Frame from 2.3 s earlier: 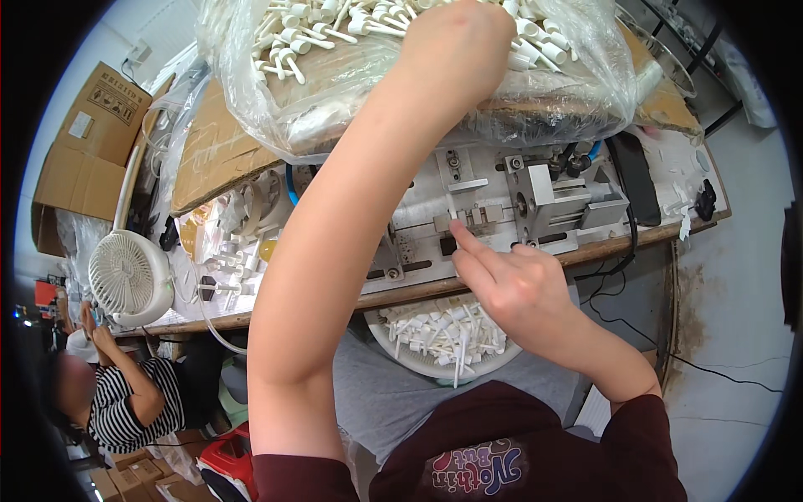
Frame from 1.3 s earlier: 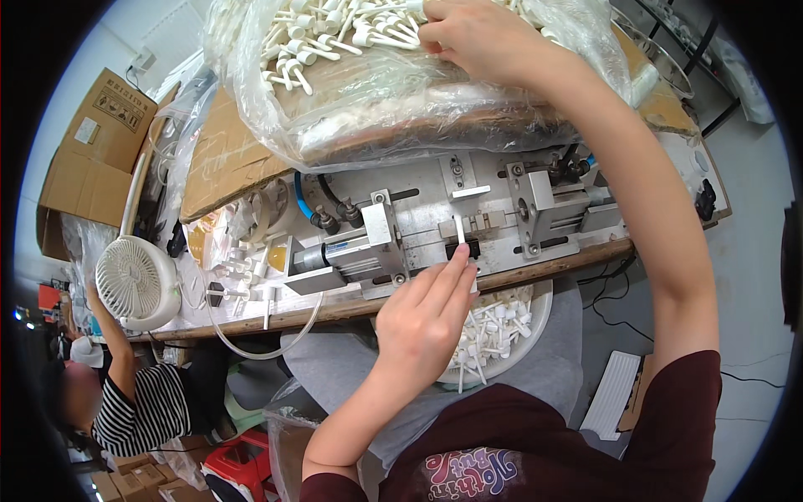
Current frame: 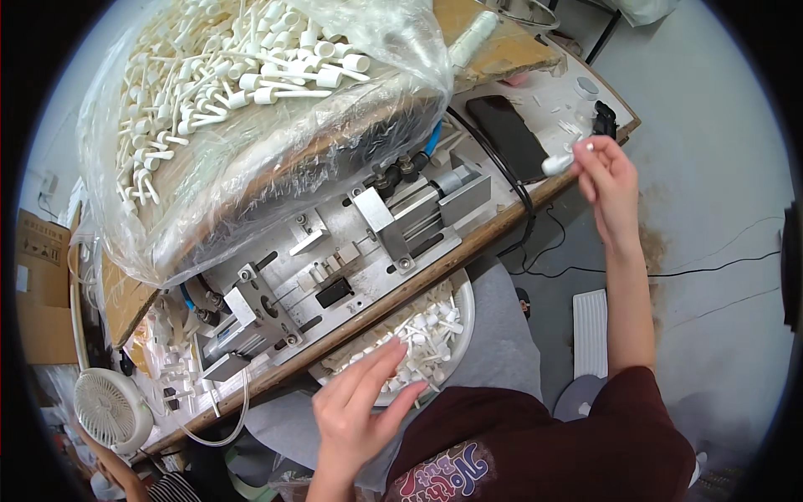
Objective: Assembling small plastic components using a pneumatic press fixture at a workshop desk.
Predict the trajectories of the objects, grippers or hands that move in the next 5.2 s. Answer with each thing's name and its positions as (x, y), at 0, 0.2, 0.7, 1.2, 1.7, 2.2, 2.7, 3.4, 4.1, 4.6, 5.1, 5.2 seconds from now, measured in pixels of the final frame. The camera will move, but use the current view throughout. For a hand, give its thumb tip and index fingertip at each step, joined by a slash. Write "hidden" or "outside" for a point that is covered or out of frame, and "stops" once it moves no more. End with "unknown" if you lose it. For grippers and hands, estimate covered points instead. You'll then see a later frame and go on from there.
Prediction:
white plastic applicator cap: (561, 162) (448, 325) (401, 359) (379, 357) (324, 302) (319, 265) (336, 316) hidden hidden hidden hidden hidden
white plastic applicator cap: hidden hidden hidden hidden (319, 67) (279, 131) (344, 292) (327, 294) hidden hidden hidden hidden
white plastic applicator cap: hidden hidden hidden hidden hidden hidden hidden (224, 188) (310, 366) (332, 355) (320, 272) (322, 267)
left hand: (420, 388)/(398, 344) (418, 328)/(431, 319) (369, 334)/(377, 363) (357, 347)/(360, 349) (355, 337)/(334, 315) (358, 319)/(344, 297) (234, 193)/(219, 175) (227, 208)/(213, 184) (352, 381)/(324, 362) (367, 375)/(353, 353) (366, 322)/(353, 301) (364, 320)/(353, 297)
right hand: (568, 150)/(567, 149) (453, 327)/(447, 312) (416, 365)/(416, 351) (389, 352)/(396, 340) (309, 86)/(319, 62) (278, 150)/(281, 132) (382, 325)/(362, 309) (352, 298)/(339, 273) (308, 54)/(299, 41) (323, 61)/(304, 51) (287, 88)/(278, 80) (288, 89)/(278, 80)

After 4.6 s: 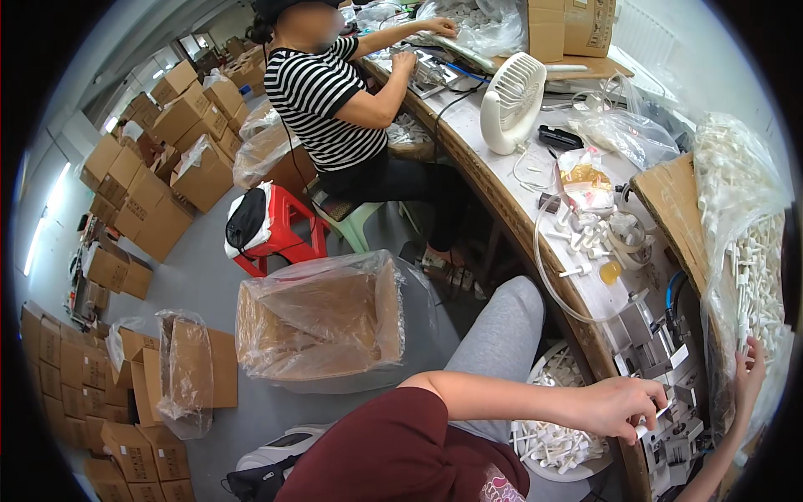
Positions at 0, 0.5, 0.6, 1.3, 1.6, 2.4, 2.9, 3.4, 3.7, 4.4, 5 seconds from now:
white plastic applicator cap: (650, 422) (669, 398) (669, 397) (673, 397) (659, 407) hidden hidden hidden hidden hidden hidden
white plastic applicator cap: hidden hidden hidden (711, 424) (671, 442) (667, 422) (675, 392) (673, 406) hidden hidden hidden
white plastic applicator cap: hidden hidden hidden hidden (645, 439) (639, 405) (638, 389) (636, 392) (652, 411) (668, 406) hidden
white plastic applicator cap: hidden hidden hidden (699, 410) (638, 431) (644, 389) (644, 375) (641, 388) (637, 371) (657, 402) (667, 392)
left hand: (626, 440)/(642, 431) (634, 426)/(650, 419) (633, 424)/(649, 417) (646, 433)/(667, 409) (646, 434)/(651, 430) (639, 417)/(644, 407) (649, 387)/(635, 408) (647, 389)/(645, 402) (641, 393)/(645, 390) (630, 424)/(656, 407) (629, 420)/(646, 412)
right hand: (743, 355)/(750, 339) (746, 365)/(750, 356) (746, 368)/(750, 359) (700, 444)/(707, 436) (656, 453)/(663, 446) (632, 437)/(653, 424) (635, 429)/(650, 413) (616, 434)/(639, 415) (631, 432)/(649, 422) (733, 356)/(747, 350) (739, 332)/(742, 327)

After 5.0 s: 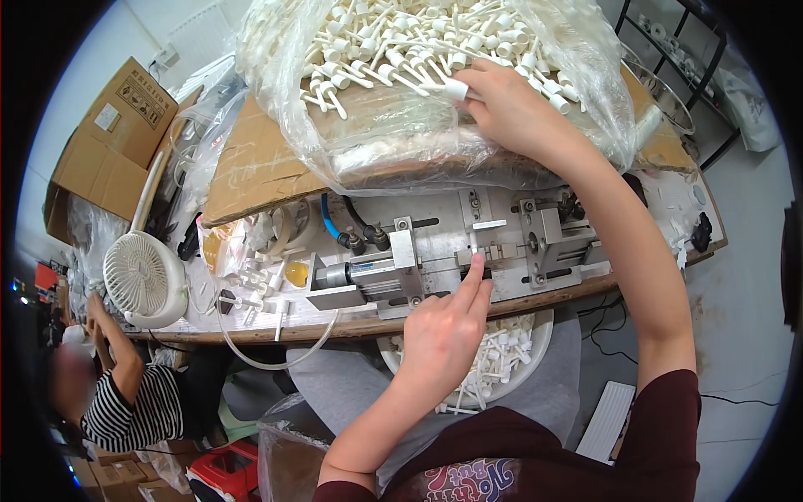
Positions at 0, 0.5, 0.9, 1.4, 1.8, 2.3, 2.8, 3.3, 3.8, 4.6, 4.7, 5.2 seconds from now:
white plastic applicator cap: (449, 88) (467, 289) (485, 273) (473, 248) (478, 272) hidden hidden hidden hidden hidden hidden hidden
white plastic applicator cap: hidden hidden (552, 301) (572, 269) (525, 284) (472, 249) (480, 272) hidden hidden hidden hidden hidden
white plastic applicator cap: hidden (524, 323) (562, 337) (612, 282) (562, 293) (596, 269) (578, 296) (457, 312) hidden hidden hidden (520, 299)
white plastic applicator cap: hidden hidden hidden hidden hidden hidden hidden hidden hidden (471, 247) (474, 247) (481, 280)
left hand: (480, 311)/(481, 287) (484, 311)/(491, 285) (486, 314)/(481, 275) (481, 308)/(483, 284) (517, 345)/(521, 315) (478, 309)/(483, 287) (444, 186)/(449, 161) (391, 84)/(403, 74) (484, 277)/(486, 237) (476, 309)/(482, 286) (477, 308)/(482, 284) (458, 223)/(458, 193)
right hand: (456, 96)/(457, 85) (485, 286)/(467, 243) (517, 297)/(508, 277) (579, 259)/(553, 272) (526, 295)/(519, 302) (604, 270)/(568, 274) (550, 324)/(563, 285) (493, 317)/(486, 289) (456, 386)/(446, 377) (470, 386)/(469, 370) (488, 395)/(489, 376) (527, 341)/(527, 316)

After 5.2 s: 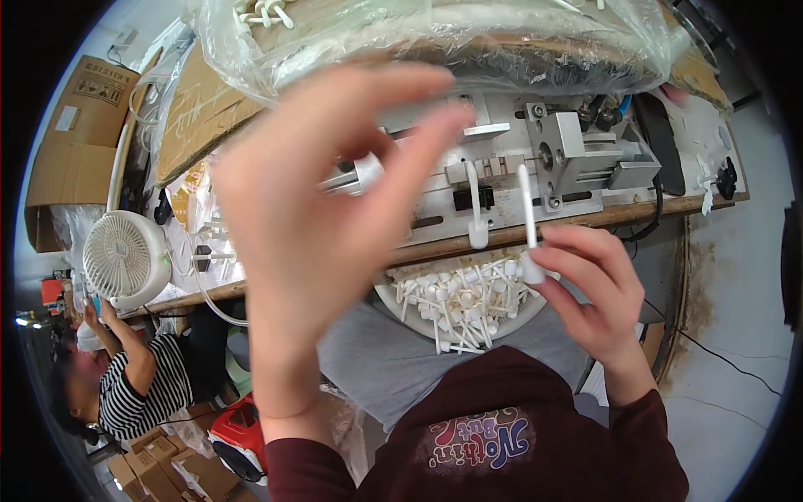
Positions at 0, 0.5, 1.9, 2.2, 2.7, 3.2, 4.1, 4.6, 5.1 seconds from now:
white plastic applicator cap: (529, 228) (501, 271) (471, 293) (473, 199) (470, 164) (480, 227) hidden hidden hidden
left hand: (436, 126)/(433, 83) (489, 221)/(490, 211) (455, 256)/(478, 254) (447, 267)/(459, 239) (446, 288)/(458, 267) (400, 303)/(403, 284) (433, 323)/(397, 282) (426, 319)/(392, 280) (423, 318)/(388, 281)
right hand: (539, 283)/(540, 253) (508, 318)/(506, 296) (490, 333)/(485, 312) (499, 254)/(493, 224) (498, 243)/(498, 231) outside outside outside outside

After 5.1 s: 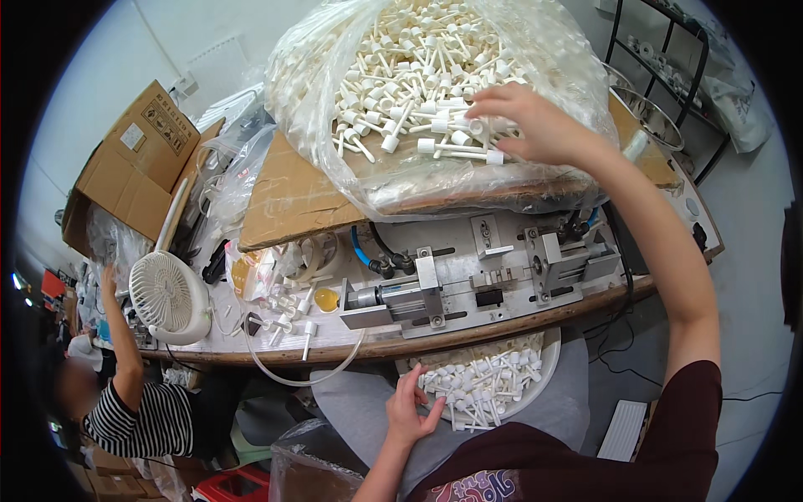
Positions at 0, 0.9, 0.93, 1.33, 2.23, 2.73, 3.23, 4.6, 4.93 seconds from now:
white plastic applicator cap: hidden hidden hidden hidden hidden hidden (517, 328) (490, 303) hidden
white plastic applicator cap: hidden (548, 140) (559, 135) (548, 142) hidden hidden (559, 301) (533, 306) (486, 281)
white plastic applicator cap: hidden (570, 117) (581, 113) (573, 121) (584, 132) (591, 139) (569, 311) (538, 339) (567, 325)
left hand: (442, 399)/(417, 365) (591, 498)/outside (594, 499)/outside (579, 500)/outside (527, 423)/(543, 412) (477, 384)/(481, 374) (486, 349)/(492, 315) (522, 359)/(526, 336) (491, 336)/(494, 311)
right hand: (499, 140)/(478, 120) (536, 124)/(526, 112) (544, 123)/(533, 111) (558, 126)/(547, 113) (550, 162)/(540, 142) (597, 157)/(577, 137) (563, 313)/(547, 305) (530, 337)/(529, 320) (547, 332)/(549, 306)

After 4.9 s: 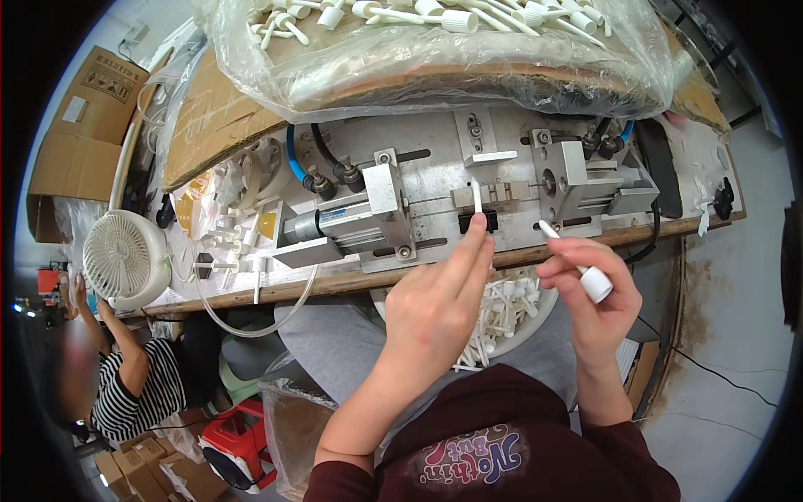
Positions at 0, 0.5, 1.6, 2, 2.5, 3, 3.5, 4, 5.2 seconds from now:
white plastic applicator cap: (578, 265) (563, 256) (486, 201) (480, 267) hidden hidden hidden hidden hidden
round white basin of parts: (489, 314) (489, 314) (489, 314) (463, 315) (466, 315) (469, 315) (433, 344) (430, 352) (457, 335)
left hand: (481, 274)/(487, 243) (480, 262)/(486, 233) (474, 327)/(466, 303) (390, 281)/(379, 273) (385, 277)/(380, 265) (384, 279)/(380, 264) (419, 310)/(413, 291) (462, 324)/(459, 301) (469, 353)/(469, 348)
right hand: (558, 285)/(564, 249) (531, 312)/(555, 269) (498, 275)/(496, 247) (460, 365)/(439, 357) (460, 323)/(444, 320) (456, 300)/(434, 287) (497, 336)/(491, 322) (474, 345)/(470, 340) (479, 356)/(478, 351)

